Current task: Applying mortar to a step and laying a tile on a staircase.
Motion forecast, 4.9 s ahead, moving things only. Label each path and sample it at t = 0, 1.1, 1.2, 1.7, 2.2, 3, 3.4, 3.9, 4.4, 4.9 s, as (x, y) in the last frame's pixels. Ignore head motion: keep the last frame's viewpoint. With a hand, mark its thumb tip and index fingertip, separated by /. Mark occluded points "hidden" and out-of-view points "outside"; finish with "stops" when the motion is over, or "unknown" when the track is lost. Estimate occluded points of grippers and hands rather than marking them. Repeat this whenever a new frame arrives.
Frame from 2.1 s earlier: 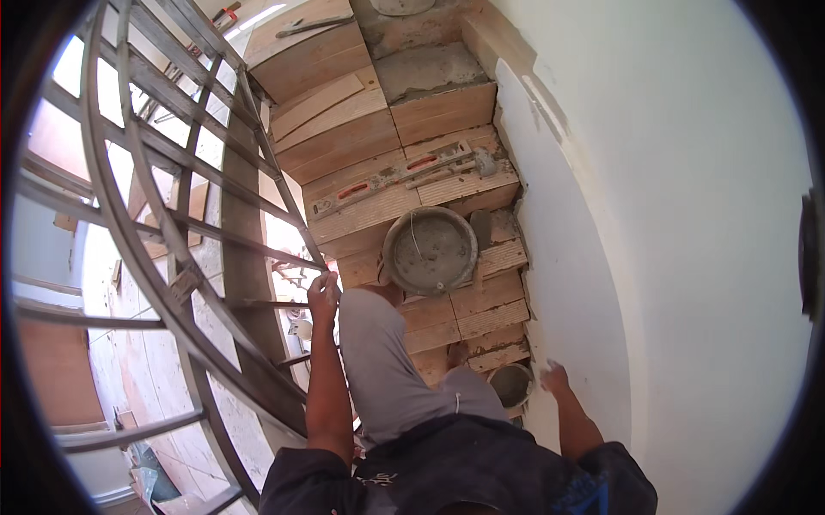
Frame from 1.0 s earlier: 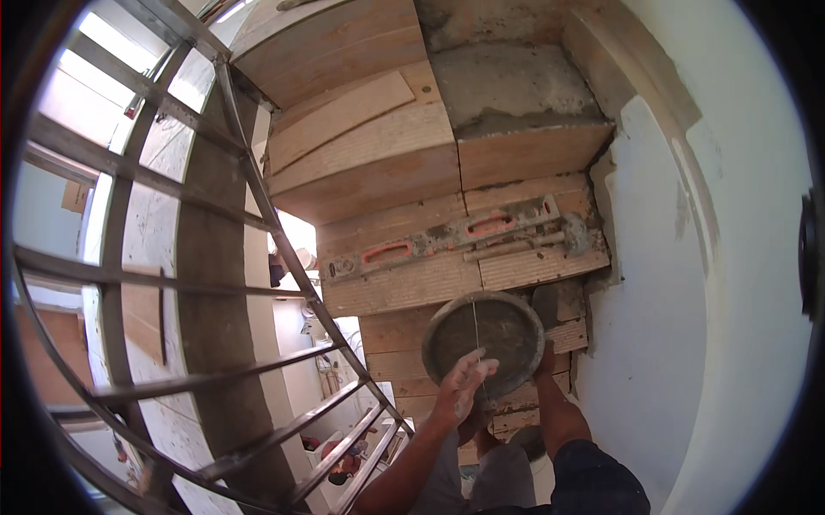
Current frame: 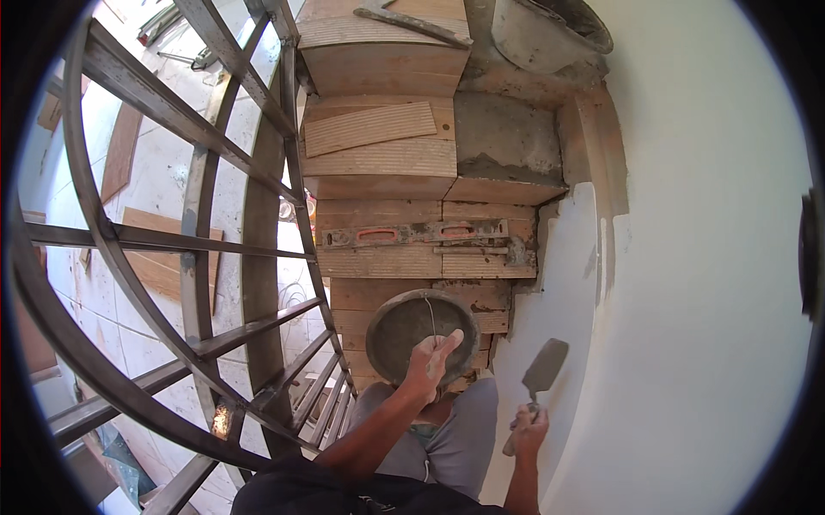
small round mortar bucket with wire handle: (420, 337) (397, 183) (397, 181) (390, 212) (390, 234) stops
metal trowel: (540, 376) (519, 260) (513, 242) (438, 159) (402, 162) (393, 170) (416, 173) (533, 97) (558, 99) (557, 110)
left hand: (458, 332)/(448, 349) (404, 192)/(397, 214) (401, 194)/(396, 215) (328, 220)/(330, 231) (328, 227)/(332, 242) (315, 227)/(324, 237) (301, 234)/(309, 242) (311, 293)/(303, 289) (341, 327)/(335, 326) (360, 341)/(354, 339)
right hand: (523, 407)/(524, 409) (504, 354)/(514, 352) (502, 348)/(510, 344) (454, 296)/(466, 276) (412, 274)/(423, 260) (397, 286)/(406, 274) (415, 304)/(427, 286) (509, 211)/(520, 203) (529, 181)/(541, 179) (543, 165)/(546, 176)

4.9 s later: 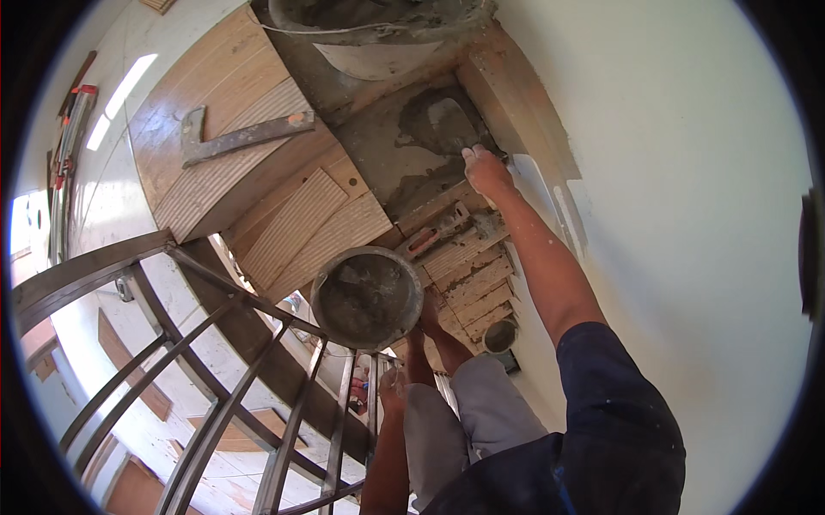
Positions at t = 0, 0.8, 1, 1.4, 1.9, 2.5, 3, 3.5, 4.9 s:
metal trowel: (455, 131) (475, 142) (490, 142) (478, 159) (490, 161) (452, 174) (441, 160) (507, 179) (392, 310)
left hand: (402, 372)/(397, 369) (406, 375)/(404, 378) (399, 369)/(397, 367) (411, 364)/(412, 368) (401, 372)/(398, 370) (413, 362)/(412, 365) (413, 369)/(407, 371) (412, 362)/(409, 365) (382, 346)/(376, 336)
right hand: (469, 152)/(478, 154) (489, 159)/(498, 161) (499, 164)/(505, 159) (488, 194)/(488, 189) (498, 187)/(504, 185) (469, 193)/(479, 194) (446, 176)/(450, 188) (519, 206)/(523, 203) (417, 331)/(413, 310)

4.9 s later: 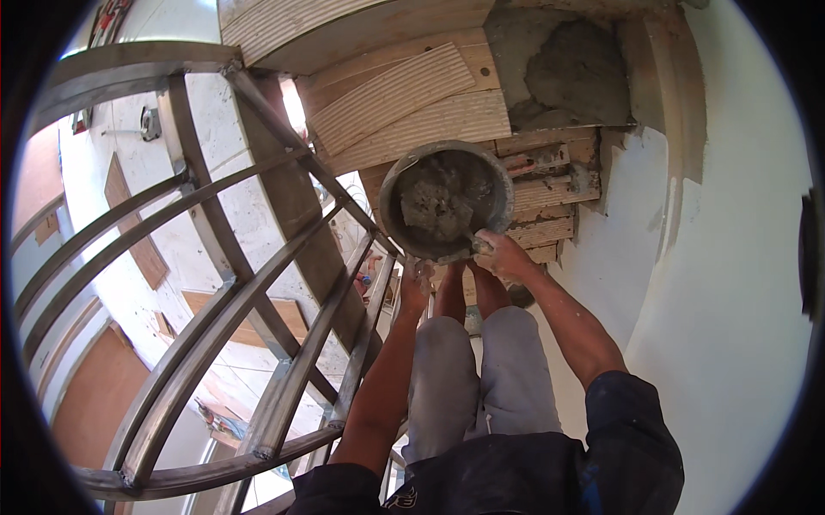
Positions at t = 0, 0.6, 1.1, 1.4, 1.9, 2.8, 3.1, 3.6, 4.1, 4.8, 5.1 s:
metal trowel: (455, 227) (556, 125) (561, 98) (525, 121) (538, 123) (545, 133) (531, 141) (591, 125) (585, 105) (599, 149) (567, 91)
left hand: (426, 264)/(420, 251) (426, 300)/(418, 284) (447, 313)/(438, 308) (454, 309)/(444, 308) (450, 313)/(439, 307) (457, 308)/(448, 302) (458, 305)/(447, 299) (455, 302)/(443, 295) (453, 304)/(446, 292) (455, 305)/(446, 298) (465, 300)/(455, 294)
right hand: (477, 259)/(477, 234) (581, 174)/(580, 156) (570, 135)/(568, 137) (541, 149)/(542, 163) (554, 160)/(558, 166) (555, 165)/(543, 175) (541, 171)/(543, 177) (592, 167)/(596, 157) (592, 131)/(593, 138) (610, 175)/(595, 186) (579, 116)/(560, 130)

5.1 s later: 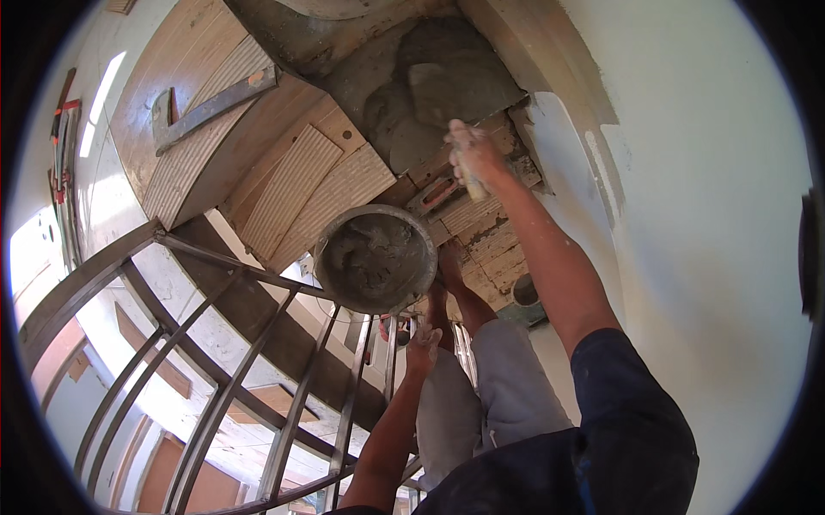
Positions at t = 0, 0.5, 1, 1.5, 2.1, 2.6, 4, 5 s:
metal trowel: (438, 103) (466, 76) (430, 129) (422, 110) (404, 93) (395, 98) (394, 242) (370, 291)
left hand: (442, 331)/(434, 327) (438, 329)/(432, 323) (432, 336)/(427, 330) (434, 333)/(429, 325) (435, 335)/(429, 333) (434, 336)/(427, 331) (387, 303)/(372, 294) (389, 335)/(372, 325)
right hand: (458, 123)/(454, 143) (479, 105)/(489, 112) (448, 157)/(457, 166) (436, 131)/(454, 138) (426, 142)/(437, 132) (420, 142)/(426, 130) (429, 258)/(432, 250) (418, 306)/(417, 293)

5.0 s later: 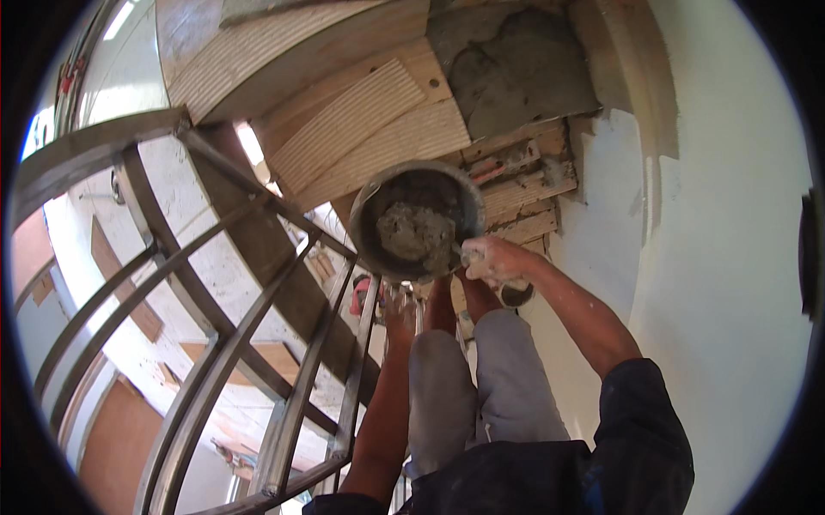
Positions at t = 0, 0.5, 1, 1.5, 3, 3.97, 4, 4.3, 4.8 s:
metal trowel: (436, 246) (547, 83) (535, 71) (574, 64) (531, 109) (601, 79) (606, 86) (610, 124) (607, 126)
left hand: (418, 300)/(402, 284) (449, 330)/(444, 319) (457, 327)/(457, 317) (465, 322)/(460, 315) outside/(247, 15) outside/(243, 6) outside/(240, 5) outside outside
right hand: (483, 274)/(481, 262) (532, 141)/(543, 135) (547, 110)/(559, 112) (599, 68)/(601, 77) (549, 141)/(560, 146) (616, 90)/(617, 110) (615, 97)/(617, 117) (619, 154)/(620, 157) (611, 158)/(604, 165)

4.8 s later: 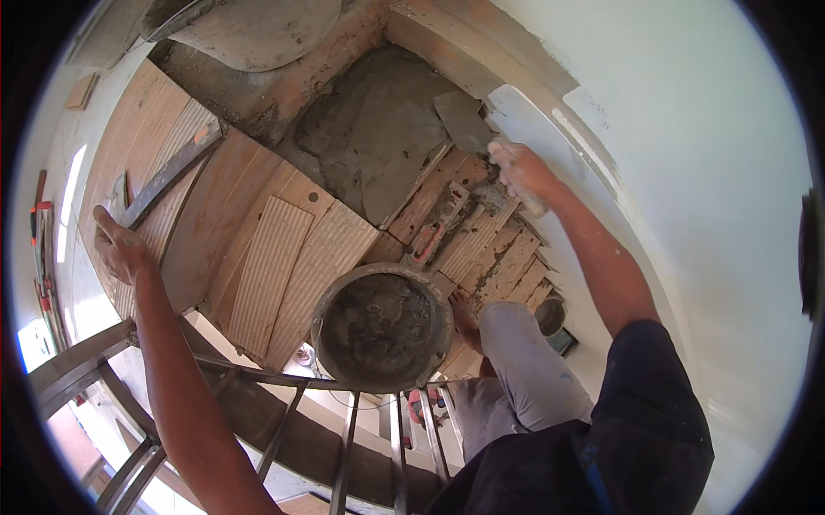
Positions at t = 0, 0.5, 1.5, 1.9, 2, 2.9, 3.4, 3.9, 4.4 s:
metal trowel: (468, 127) (429, 140) (473, 136) (405, 201) (428, 142) (424, 241) (412, 301) (380, 333) (400, 326)
left hand: (97, 204)/(105, 223) (98, 200)/(103, 220) (101, 197)/(105, 218) (100, 199)/(107, 219) (100, 198)/(107, 218) (106, 196)/(107, 217) stops
right hand: (493, 154)/(495, 167) (456, 168)/(470, 172) (492, 172)/(495, 175) (444, 213)/(458, 207) (462, 174)/(478, 170) (469, 274)/(474, 265) (454, 339)/(449, 317) (416, 359)/(411, 341) (457, 361)/(445, 335)

